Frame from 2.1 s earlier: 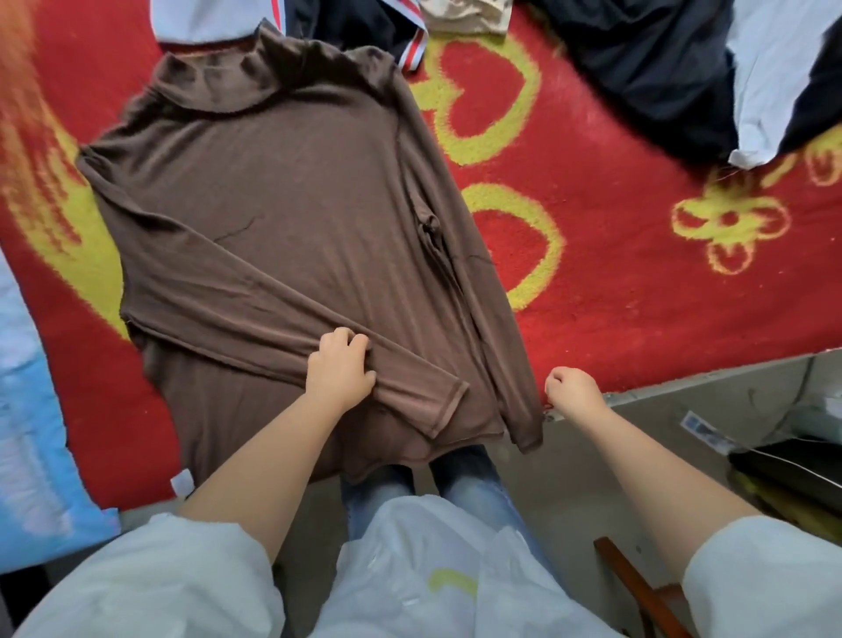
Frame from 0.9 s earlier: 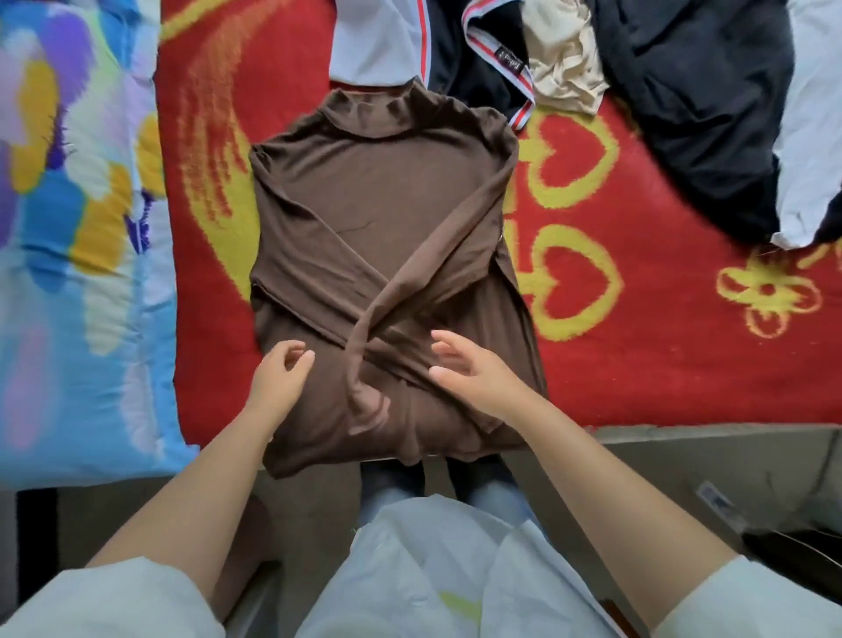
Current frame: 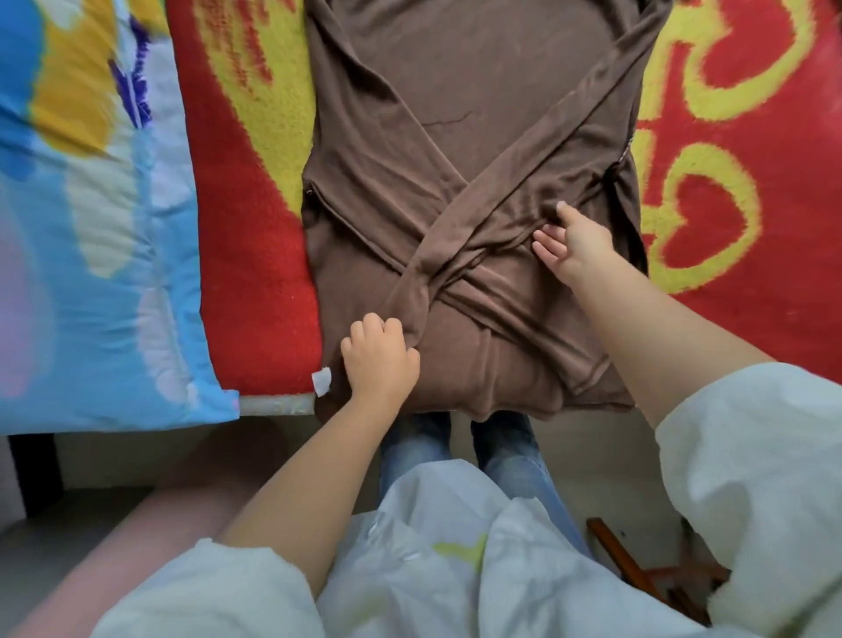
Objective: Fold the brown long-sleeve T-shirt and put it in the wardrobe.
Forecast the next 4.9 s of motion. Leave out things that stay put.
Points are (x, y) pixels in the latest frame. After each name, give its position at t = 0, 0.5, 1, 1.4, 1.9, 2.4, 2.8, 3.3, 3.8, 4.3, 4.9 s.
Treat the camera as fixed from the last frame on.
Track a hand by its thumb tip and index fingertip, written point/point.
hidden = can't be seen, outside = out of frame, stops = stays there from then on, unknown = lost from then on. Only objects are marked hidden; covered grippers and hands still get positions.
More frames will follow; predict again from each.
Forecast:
brown long-sleeve T-shirt: (474, 164) (477, 169) (489, 170) (500, 171) (524, 134) (573, 158) (595, 144) (574, 155) (544, 161) (509, 181) (493, 192)
left hand: (407, 341)/(392, 333) (344, 331)/(357, 324) (376, 343)/(365, 317) (384, 364)/(363, 327) (518, 200)/(507, 182) (656, 18)/(633, 9) outside (663, 18)/(651, 4) (427, 282)/(393, 271) (397, 319)/(396, 319) (373, 343)/(375, 328)
right hand: (550, 206)/(543, 211) (623, 206)/(629, 196) (627, 196)/(624, 188) (645, 180)/(657, 177) (646, 186)/(646, 184) (636, 173)/(645, 170) (662, 181)/(674, 174) (661, 186)/(669, 209) (593, 251)/(592, 249) (526, 258)/(549, 248) (454, 336)/(464, 333)

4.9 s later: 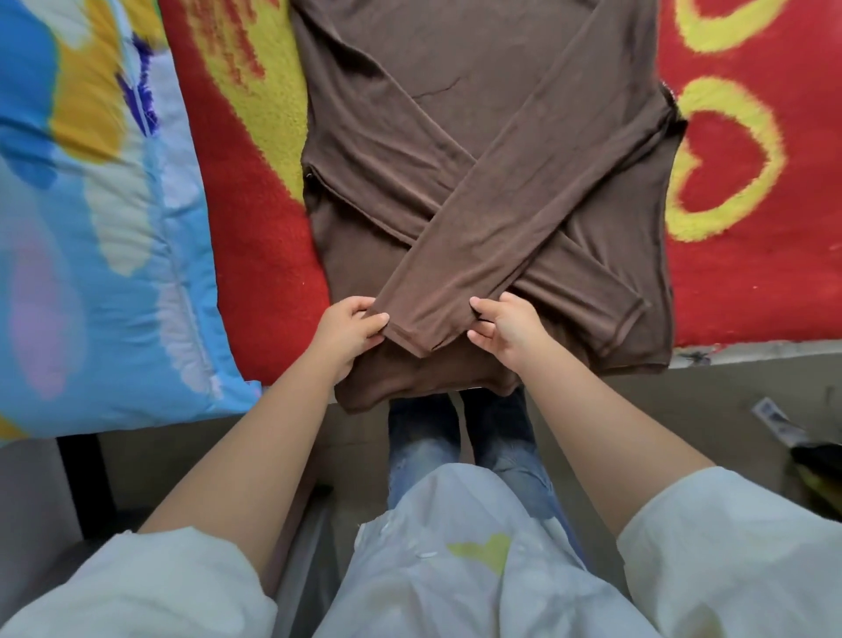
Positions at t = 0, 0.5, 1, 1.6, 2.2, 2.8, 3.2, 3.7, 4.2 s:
brown long-sleeve T-shirt: (487, 145) (484, 145) (505, 202) (571, 304) (606, 368) (534, 134) (517, 141) (517, 135) (517, 117)
left hand: (385, 318)/(386, 304) (392, 402)/(360, 401) (366, 400)/(349, 397) (373, 537)/(353, 529) (327, 487)/(323, 470) outside/(295, 10) (366, 166)/(322, 176) (314, 125)/(312, 152) (322, 128)/(306, 162)
right hand: (467, 304)/(476, 298) (590, 391)/(608, 388) (649, 353)/(654, 347) (772, 496)/(760, 472) outside outside (692, 113)/(706, 83) outside/(690, 1) (687, 16)/outside

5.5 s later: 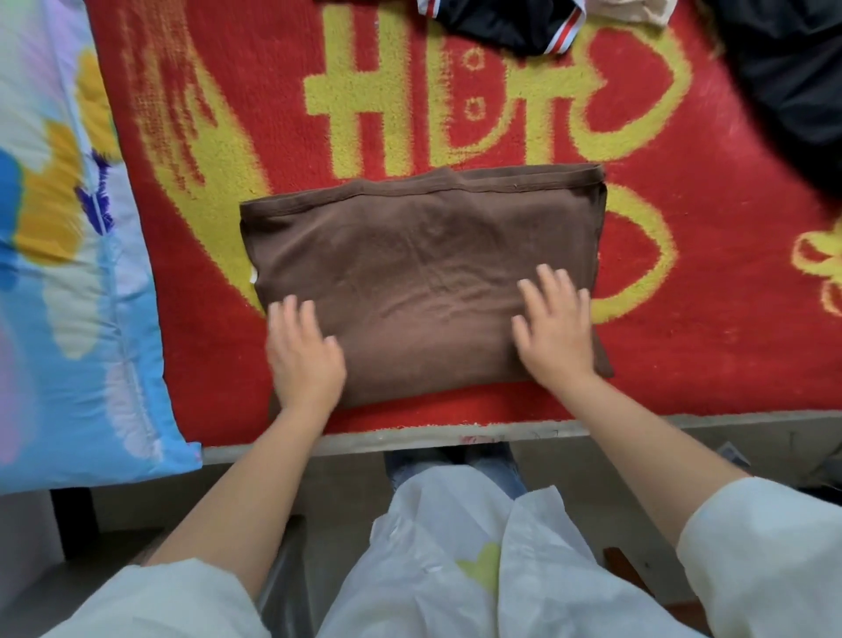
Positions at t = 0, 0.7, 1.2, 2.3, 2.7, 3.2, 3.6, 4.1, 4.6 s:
brown long-sleeve T-shirt: (428, 287) (430, 284) (505, 290) (393, 302) (343, 289) (331, 281) (335, 295) (333, 375) (336, 358)
left hand: (321, 339)/(301, 306) (407, 349)/(384, 332) (575, 216)/(618, 196) (339, 204)/(366, 199) (224, 257)/(283, 224) (249, 431)/(292, 373) (281, 419)/(300, 393) (277, 364)/(277, 353) (307, 334)/(271, 313)
right hand: (517, 318)/(523, 293) (552, 360)/(557, 336) (569, 356)/(588, 336) (380, 418)/(366, 404) (288, 433)/(280, 401) (447, 392)/(374, 358) (443, 406)/(391, 378) (408, 385)/(397, 369) (344, 386)/(336, 363)

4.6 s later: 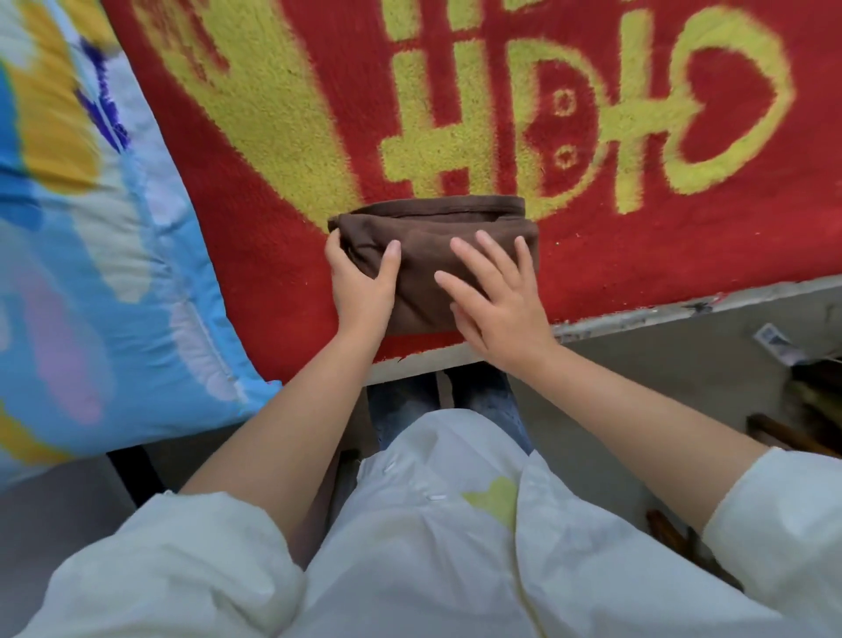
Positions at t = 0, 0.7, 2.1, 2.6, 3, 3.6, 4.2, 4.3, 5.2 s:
brown long-sleeve T-shirt: (432, 263) (429, 252) outside outside outside outside outside outside outside
left hand: (390, 242)/(338, 227) (362, 214)/(328, 205) outside outside outside outside outside outside outside
right hand: (454, 289)/(439, 266) (444, 240)/(446, 212) (378, 636)/(370, 604) outside outside outside outside outside outside

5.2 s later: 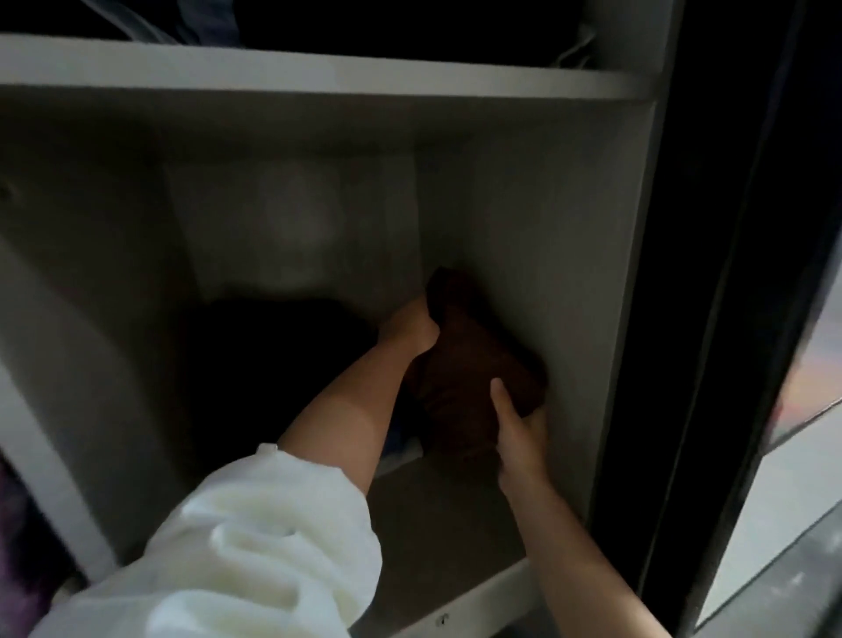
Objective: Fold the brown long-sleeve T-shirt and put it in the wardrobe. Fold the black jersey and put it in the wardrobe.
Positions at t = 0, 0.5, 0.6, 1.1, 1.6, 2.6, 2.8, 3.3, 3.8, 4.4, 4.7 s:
brown long-sleeve T-shirt: (471, 371) (448, 388) (447, 385) (442, 375) (433, 379) hidden hidden hidden hidden hidden hidden
left hand: (437, 307)/(434, 308) (420, 341)/(416, 339) (422, 338)/(419, 331) (379, 343)/(380, 319) (375, 378)/(355, 355) outside outside outside outside outside outside
right hand: (490, 371)/(521, 375) (468, 395)/(486, 410) (469, 399)/(491, 409) (402, 404)/(407, 411) (413, 418)/(417, 395) outside unknown

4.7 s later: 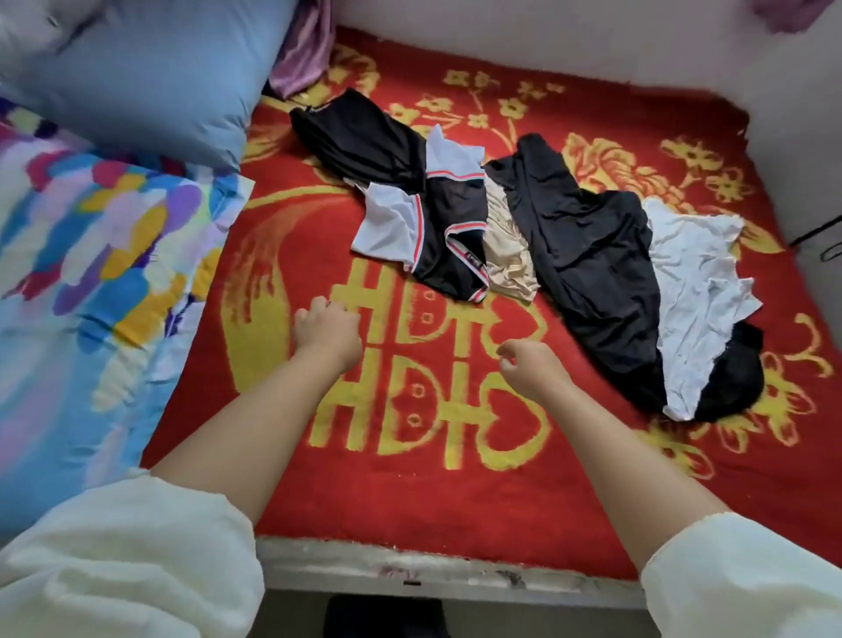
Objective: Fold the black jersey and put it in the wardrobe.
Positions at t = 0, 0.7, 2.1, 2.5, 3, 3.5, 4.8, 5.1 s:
black jersey with white sleeves: (408, 191) (430, 236) (447, 333) (449, 333) (422, 324) (452, 398) (359, 427) (347, 613)
left hand: (352, 326)/(354, 317) (391, 350)/(376, 334) (489, 474)/(461, 456) (422, 456)/(426, 450) (302, 367)/(310, 359) (85, 404)/(163, 429) unknown
right hand: (507, 355)/(503, 359) (464, 299)/(479, 292) (519, 405)/(499, 373) (513, 389)/(520, 391) (507, 359)/(494, 346) outside outside outside

